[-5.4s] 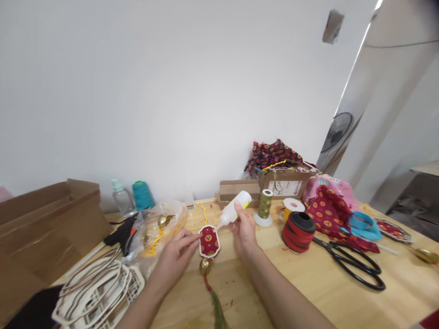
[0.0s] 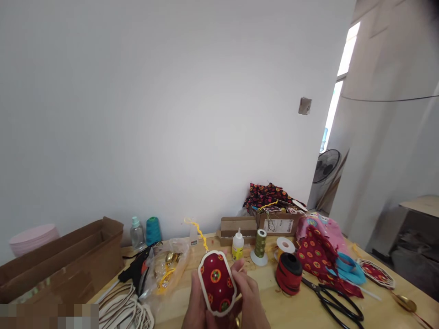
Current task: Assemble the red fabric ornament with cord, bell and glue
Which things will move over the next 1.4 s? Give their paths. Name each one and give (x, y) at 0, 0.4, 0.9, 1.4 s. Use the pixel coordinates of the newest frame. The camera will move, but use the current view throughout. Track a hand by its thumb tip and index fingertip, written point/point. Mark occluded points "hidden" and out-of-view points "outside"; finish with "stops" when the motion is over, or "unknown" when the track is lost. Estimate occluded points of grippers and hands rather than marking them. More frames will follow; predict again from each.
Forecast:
red fabric ornament with cord and bell: (217, 282) (222, 277) (222, 283) (227, 284)
left hand: (199, 270)/(224, 255) (212, 260)/(234, 261) (212, 265)/(233, 265) (218, 263)/(237, 263)
right hand: (223, 292)/(234, 267) (230, 286)/(236, 270) (228, 287)/(237, 273) (234, 287)/(239, 273)

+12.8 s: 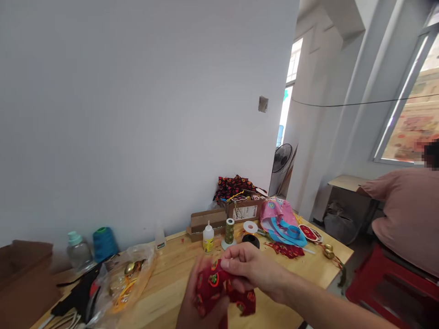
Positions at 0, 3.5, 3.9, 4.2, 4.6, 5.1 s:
black scissors: hidden (241, 301) (240, 301) (259, 297) (254, 308) (258, 285)
large red patterned fabric piece: (217, 285) (188, 319) (195, 324) (187, 326) (182, 325) (180, 326)
narrow red patterned fabric offcut: hidden (224, 319) (225, 323) (245, 293) stops
left hand: (217, 286)/(210, 262) (182, 294)/(182, 283) (185, 295)/(184, 289) (169, 288)/(172, 279) outside/(148, 304) unknown
right hand: (223, 256)/(226, 266) (229, 310)/(230, 291) (225, 288)/(232, 274) (247, 285)/(250, 272) (241, 303)/(241, 287) (251, 287)/(249, 272)

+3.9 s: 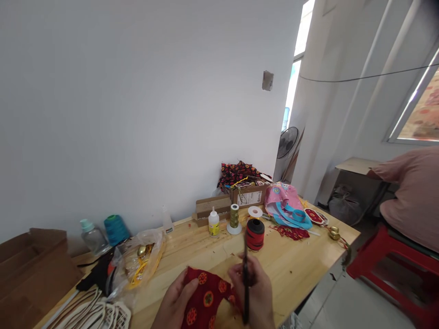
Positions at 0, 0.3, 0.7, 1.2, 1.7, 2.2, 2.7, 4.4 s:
black scissors: (246, 279) (264, 275) (259, 284) (263, 264) (214, 327) (222, 319) (225, 312) hidden
large red patterned fabric piece: (204, 298) (197, 299) (192, 298) (191, 299) (190, 299) (194, 302) (191, 297) (194, 313)
narrow red patterned fabric offcut: (232, 297) (244, 270) stops
left hand: (193, 274)/(192, 268) (178, 268)/(180, 260) (171, 304)/(160, 281) unknown
right hand: (231, 267)/(237, 255) (252, 264)/(255, 252) (247, 280)/(247, 266) (256, 266)/(254, 252) outside/(210, 323) (234, 328)/(213, 313) (224, 328)/(215, 306) unknown

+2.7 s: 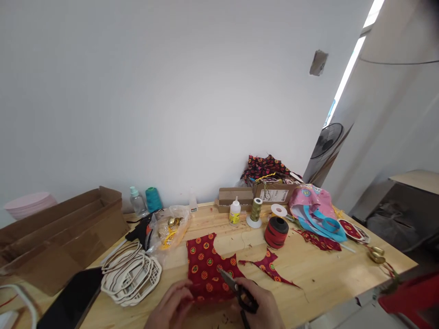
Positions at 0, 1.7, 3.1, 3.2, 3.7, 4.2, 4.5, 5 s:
black scissors: (240, 292) hidden (232, 247) (239, 243) (255, 255) (238, 263) (242, 266) (257, 272)
large red patterned fabric piece: (211, 270) (213, 284) (223, 285) (222, 285) (214, 275) (220, 270) (222, 274) (223, 280)
left hand: (189, 295)/(193, 294) (218, 239)/(220, 251) (225, 248)/(227, 264) (223, 247)/(228, 263) (217, 242)/(220, 241) (221, 240)/(223, 240) (227, 244)/(229, 244) (237, 250)/(238, 255)

